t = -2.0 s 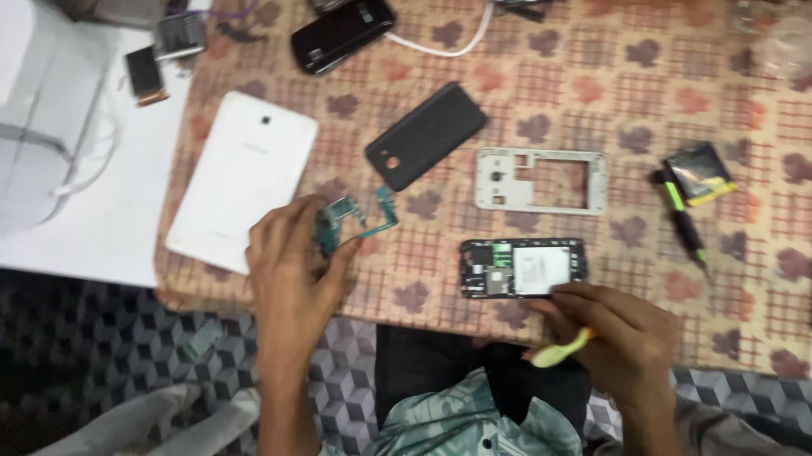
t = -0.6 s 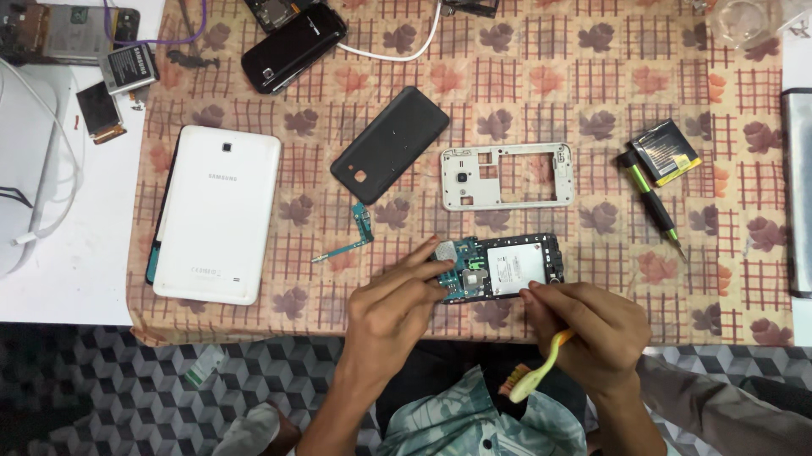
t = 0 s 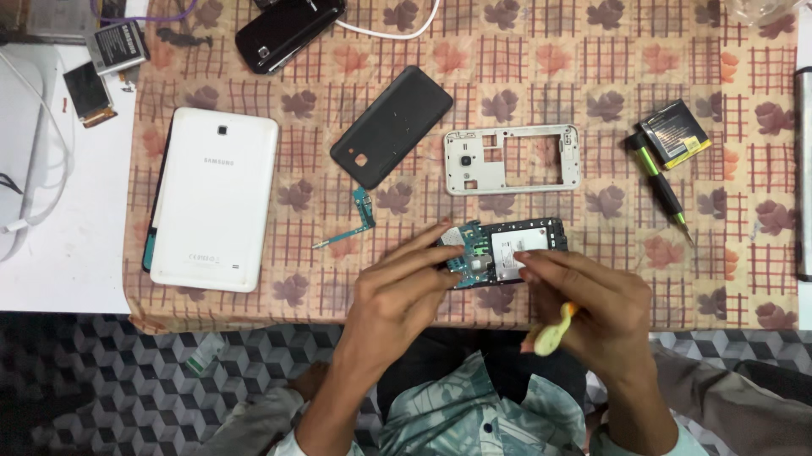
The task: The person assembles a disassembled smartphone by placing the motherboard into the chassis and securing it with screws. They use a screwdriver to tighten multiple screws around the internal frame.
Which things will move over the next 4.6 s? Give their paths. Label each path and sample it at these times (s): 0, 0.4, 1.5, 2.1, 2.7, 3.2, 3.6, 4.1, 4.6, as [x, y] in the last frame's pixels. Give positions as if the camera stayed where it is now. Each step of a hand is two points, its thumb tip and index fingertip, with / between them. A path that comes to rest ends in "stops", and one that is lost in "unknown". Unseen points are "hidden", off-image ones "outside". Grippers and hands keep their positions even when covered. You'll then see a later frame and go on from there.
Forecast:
black phone chassis: [507, 252] [501, 252] [506, 253] [506, 253] [511, 254] [508, 255] [500, 258] [495, 257] [493, 243]
yellow-orange toothbrush: [567, 312] [591, 320] [509, 359] [505, 334] [674, 222] [725, 145] [733, 157] stops
left hand: [445, 284]/[454, 278] [444, 268]/[444, 248] [449, 281]/[469, 257] [457, 264]/[439, 232] [471, 298]/[455, 237] [475, 302]/[457, 253] [459, 291]/[456, 212] [464, 291]/[451, 215] [353, 245]/[341, 228]
right hand: [523, 286]/[526, 254] [521, 283]/[537, 247] [480, 298]/[474, 289] [480, 300]/[486, 274] [666, 221]/[660, 207] [716, 184]/[741, 141] [490, 287]/[487, 236] [483, 283]/[478, 232] [484, 278]/[484, 229]

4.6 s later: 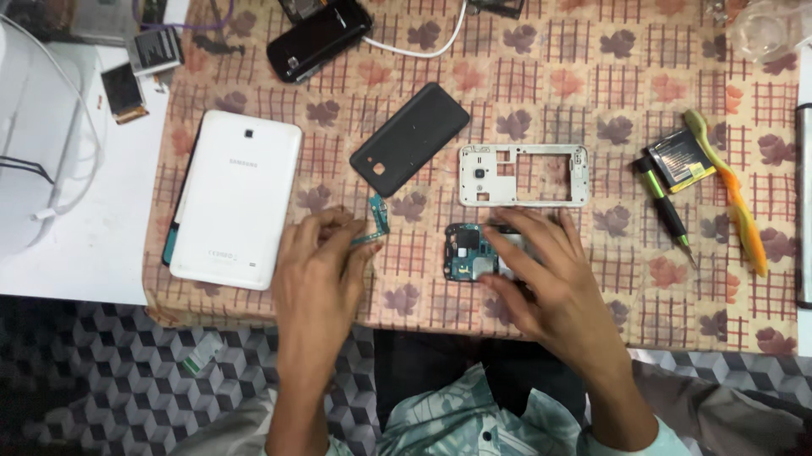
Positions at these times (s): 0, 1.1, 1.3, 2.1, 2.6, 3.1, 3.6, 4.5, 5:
teal phone motherboard: [472, 253] [482, 253] [482, 254] [490, 255] [494, 256] [497, 255] [497, 257] [489, 260] [489, 260]
L-shaped teal circuit board: [378, 227] [573, 246] [571, 244] [565, 239] [559, 234] [545, 230] [549, 232] [570, 245] [570, 245]
black phone chassis: [502, 253] [526, 258] [522, 256] [527, 252] [527, 252] [528, 252] [534, 257] [529, 264] [529, 264]
black and green screwdriver: [665, 206] [665, 206] [665, 206] [665, 206] [665, 206] [665, 206] [665, 206] [699, 206] [596, 191]
left hand: [369, 248]/[358, 232] [507, 269]/[498, 204] [514, 305]/[489, 195] [509, 291]/[505, 202] [509, 286]/[516, 212] [512, 285]/[512, 207] [514, 288]/[503, 201] [480, 261]/[456, 195] [469, 210]/[460, 157]
right hand: [492, 287]/[494, 239] [567, 288]/[579, 238] [567, 287]/[573, 238] [580, 274]/[573, 225] [580, 274]/[567, 233] [567, 278]/[556, 247] [569, 274]/[561, 255] [703, 234]/[728, 200] [574, 215]/[584, 127]

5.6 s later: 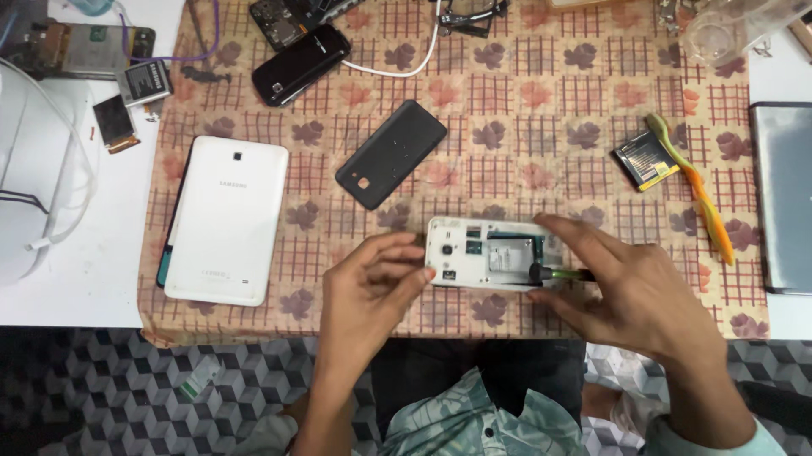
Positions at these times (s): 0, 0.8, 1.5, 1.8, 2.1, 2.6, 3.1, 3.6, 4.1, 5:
black phone chassis: [505, 260] [506, 256] [506, 262] [506, 255] [510, 250] [518, 220] [531, 235] [523, 255] [516, 259] [498, 254]
white phone mid-frame: [488, 253] [494, 256] [494, 261] [491, 251] [496, 247] [504, 214] [516, 231] [521, 239] [516, 235] [499, 231]
black and green screwdriver: [574, 275] [562, 260] [553, 248] [576, 240] [589, 238] [602, 230] [618, 227] [636, 241] [604, 253] [580, 266]
left hand: [429, 273]/[416, 235] [466, 283]/[455, 226] [468, 292]/[467, 219] [475, 282]/[470, 249] [456, 254]/[461, 239] [451, 240]/[450, 220] [469, 261]/[439, 209] [458, 251]/[452, 231] [450, 246]/[456, 232] [454, 251]/[445, 239]
right hand: [544, 299]/[549, 219] [535, 295]/[534, 236] [532, 284]/[529, 237] [547, 255]/[548, 267] [555, 255]/[563, 268] [558, 228]/[573, 249] [578, 240]/[595, 181] [627, 244]/[619, 279] [560, 252]/[563, 264] [538, 270]/[546, 274]

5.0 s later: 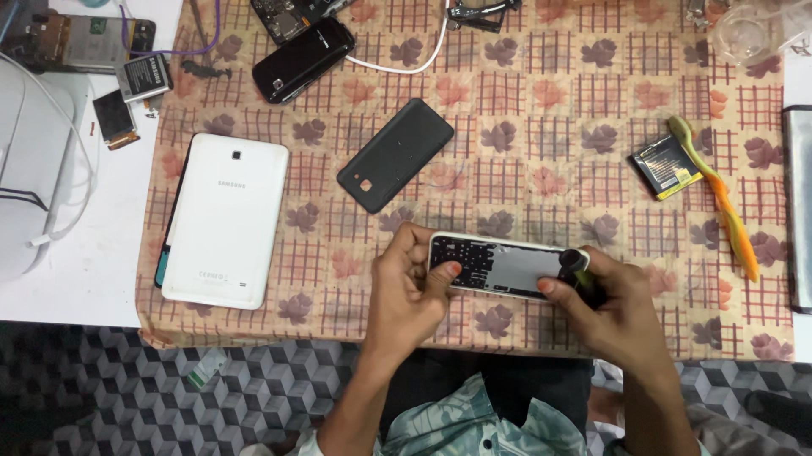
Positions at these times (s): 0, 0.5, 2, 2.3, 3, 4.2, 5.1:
black phone chassis: [502, 269] [523, 265] [512, 261] stops
white phone mid-frame: [504, 243] [510, 263] [501, 259] stops
black and green screwdriver: [587, 281] hidden [471, 116] [471, 120] [495, 127] [585, 213] [580, 218]
left hand: [456, 263]/[447, 251] [441, 277]/[454, 266] [470, 289]/[451, 248] [469, 288]/[453, 252] [471, 291]/[448, 242] [463, 280]/[443, 222] [456, 279]/[439, 220]
right hand: [543, 284]/[552, 288] [582, 280]/[563, 251] [442, 135]/[449, 114] [443, 139]/[453, 120] [468, 145]/[471, 131] [553, 230]/[564, 208] [548, 233]/[565, 201]

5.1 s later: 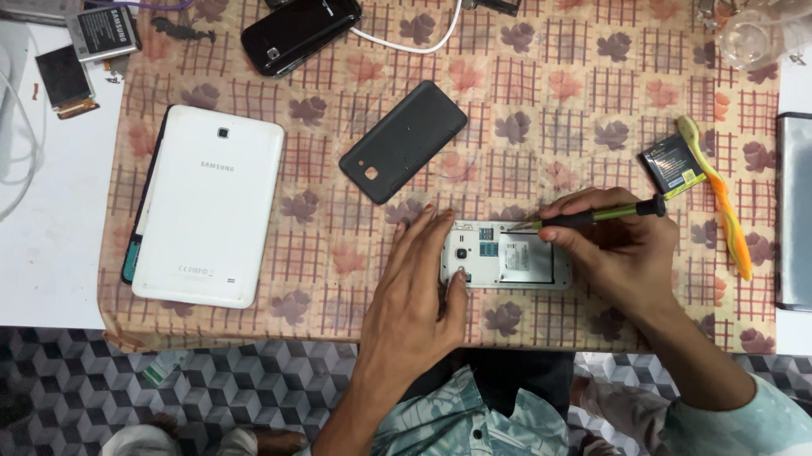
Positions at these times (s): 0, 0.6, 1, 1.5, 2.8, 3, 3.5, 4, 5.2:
black and green screwdriver: [586, 218] [557, 216] [535, 217] [533, 209] [538, 211] [540, 226] [531, 216] [536, 215] [537, 216]
left hand: [460, 278]/[446, 216] [480, 289]/[484, 253] [482, 286]/[483, 236] [484, 286]/[473, 230] stops
right hand: [552, 231]/[573, 200] [552, 231]/[593, 178] [535, 236]/[545, 177] [526, 230]/[573, 179] [515, 227]/[580, 189] [527, 247]/[566, 209] [514, 236]/[588, 198] [529, 237]/[574, 197] [520, 237]/[565, 203]

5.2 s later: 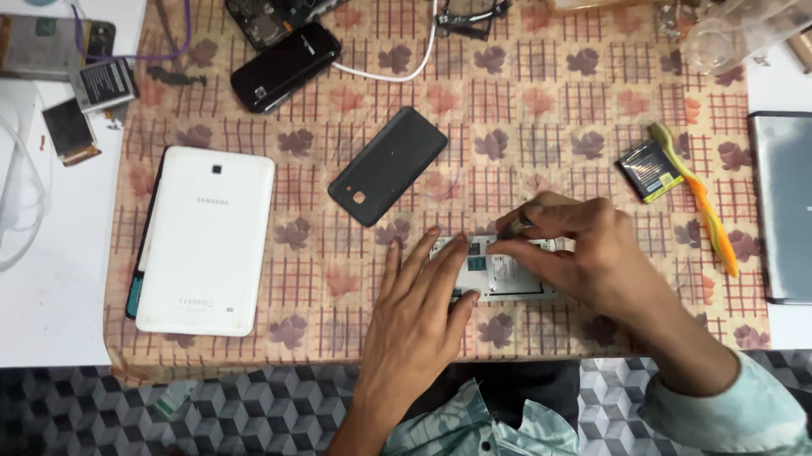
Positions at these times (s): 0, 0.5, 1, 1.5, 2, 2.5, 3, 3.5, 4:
black and green screwdriver: [518, 225] [504, 221] [503, 222] [595, 248] [580, 251] [579, 258] [600, 253] [560, 301] [549, 306]
left hand: [474, 295]/[460, 246] [472, 294]/[456, 244] [471, 295]/[455, 245] [422, 269]/[406, 228] [370, 215]/[390, 188] [378, 191]/[385, 178] [408, 223]/[412, 217] [465, 276]/[460, 269] [467, 275]/[463, 280]
right hand: [504, 246]/[541, 211] [508, 230]/[529, 196] [487, 244]/[539, 203] [570, 247]/[658, 235] [564, 254]/[636, 236] [557, 257]/[622, 240] [582, 251]/[657, 243] [559, 305]/[578, 302] [552, 319]/[565, 307]

